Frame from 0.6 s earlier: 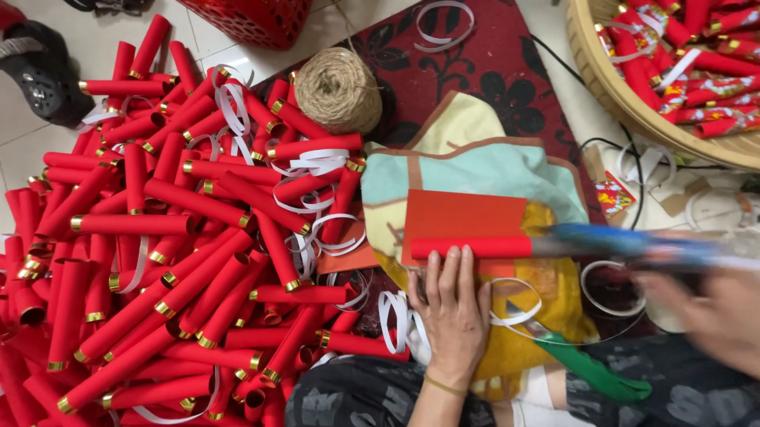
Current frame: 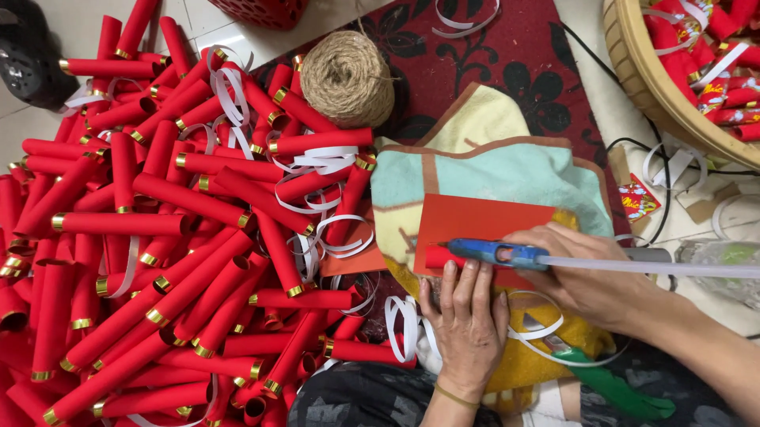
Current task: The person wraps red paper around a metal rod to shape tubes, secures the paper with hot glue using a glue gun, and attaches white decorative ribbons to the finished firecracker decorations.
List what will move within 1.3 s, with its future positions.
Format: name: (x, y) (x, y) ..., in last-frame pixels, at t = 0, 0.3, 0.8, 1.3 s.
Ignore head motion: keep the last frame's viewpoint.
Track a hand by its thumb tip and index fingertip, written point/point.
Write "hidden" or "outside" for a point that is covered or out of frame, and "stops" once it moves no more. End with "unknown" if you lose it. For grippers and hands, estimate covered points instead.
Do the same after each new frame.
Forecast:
blue hot glue gun: (501, 254) (596, 259) (632, 265) outside
left hand: (501, 292)/(487, 265) (502, 292)/(488, 264) (507, 292)/(489, 263) (519, 288)/(500, 252)
right hand: (518, 273)/(511, 245) (613, 287)/(603, 252) (650, 292)/(641, 255) outside

